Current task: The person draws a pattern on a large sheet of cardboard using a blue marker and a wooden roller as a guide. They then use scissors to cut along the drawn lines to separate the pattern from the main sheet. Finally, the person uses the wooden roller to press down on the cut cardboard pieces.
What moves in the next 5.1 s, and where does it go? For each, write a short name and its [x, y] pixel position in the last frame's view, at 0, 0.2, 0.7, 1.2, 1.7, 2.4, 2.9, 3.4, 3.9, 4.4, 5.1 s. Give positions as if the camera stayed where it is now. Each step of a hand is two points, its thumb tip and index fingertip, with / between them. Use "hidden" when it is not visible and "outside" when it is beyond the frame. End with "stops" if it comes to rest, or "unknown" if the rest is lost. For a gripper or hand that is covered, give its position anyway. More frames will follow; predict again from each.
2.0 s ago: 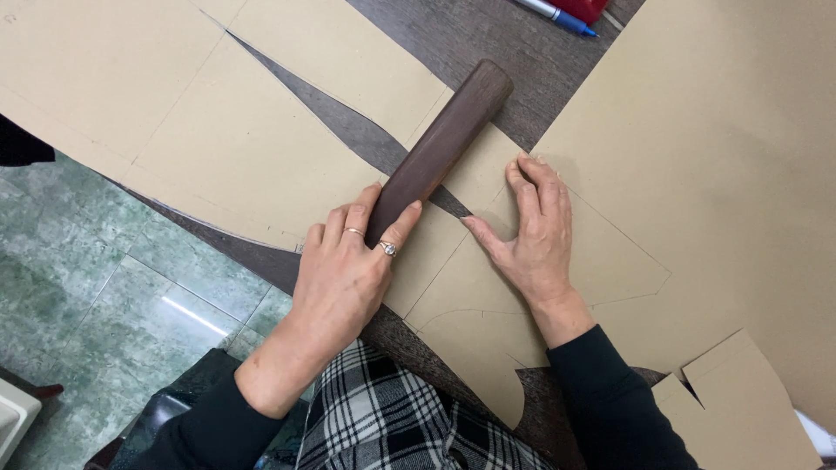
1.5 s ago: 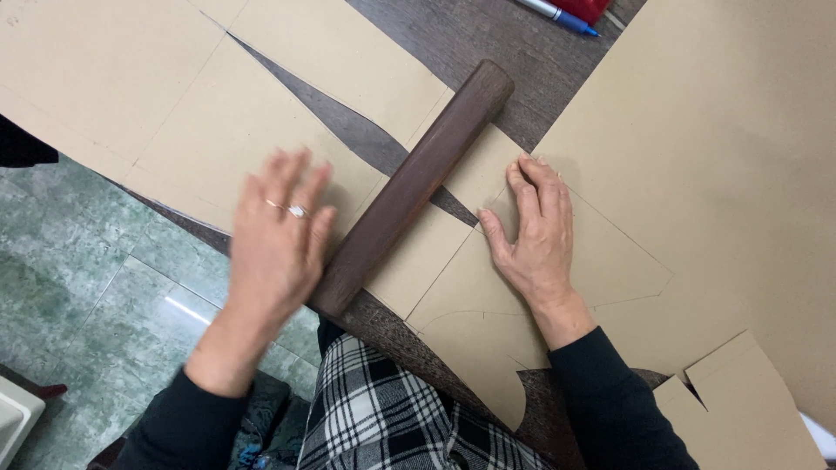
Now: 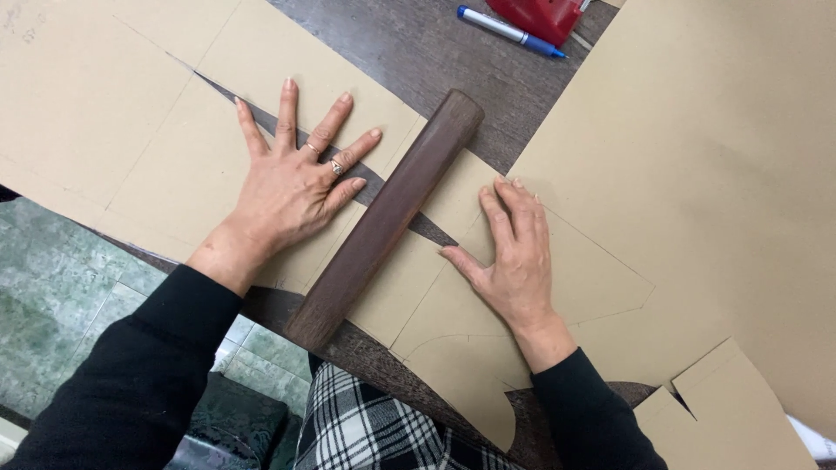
dark wooden bar: [384, 219] [384, 219] [384, 219] [384, 219] [384, 219] [384, 219] [384, 219] [384, 219] [403, 183] stops
left hand: [366, 184]/[380, 128] [368, 183]/[380, 128] [366, 181]/[379, 128] [367, 180]/[382, 126] [368, 178]/[383, 125] [368, 178]/[382, 128] [399, 191]/[434, 158] [470, 207]/[499, 175] [436, 199]/[470, 163] [432, 200]/[466, 169] [436, 199]/[464, 174]
right hand: [441, 247]/[483, 192] [452, 241]/[482, 194] [488, 217]/[481, 194] [488, 218]/[481, 193] [492, 218]/[483, 191] [466, 225]/[482, 193] stops

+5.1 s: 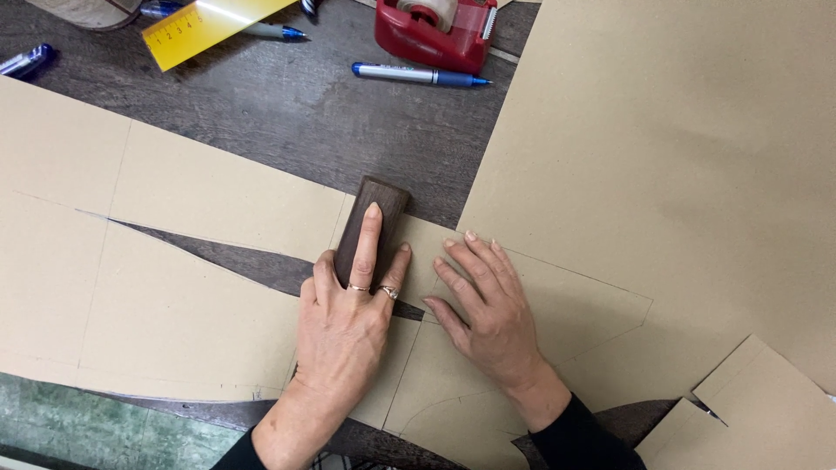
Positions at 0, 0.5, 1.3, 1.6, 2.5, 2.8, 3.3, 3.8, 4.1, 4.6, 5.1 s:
dark wooden bar: [351, 262] [351, 262] [351, 265] [355, 268] [355, 268] [353, 269] [353, 272] [299, 427] [305, 428] stops
left hand: [381, 282]/[404, 248] [382, 286]/[403, 249] [365, 311]/[374, 238] [366, 314]/[378, 239] [367, 311]/[378, 242] [366, 309]/[378, 239] [414, 312]/[434, 262] [429, 225]/[429, 211] [428, 217]/[433, 212] [430, 207]/[435, 203] [432, 213]/[433, 201]
right hand: [424, 297]/[434, 264] [426, 299]/[434, 267] [427, 260]/[444, 248] [429, 259]/[443, 250] [432, 259]/[460, 256] [432, 259]/[449, 240] [441, 257]/[447, 232] [435, 270]/[449, 234] [435, 271]/[446, 239] stops

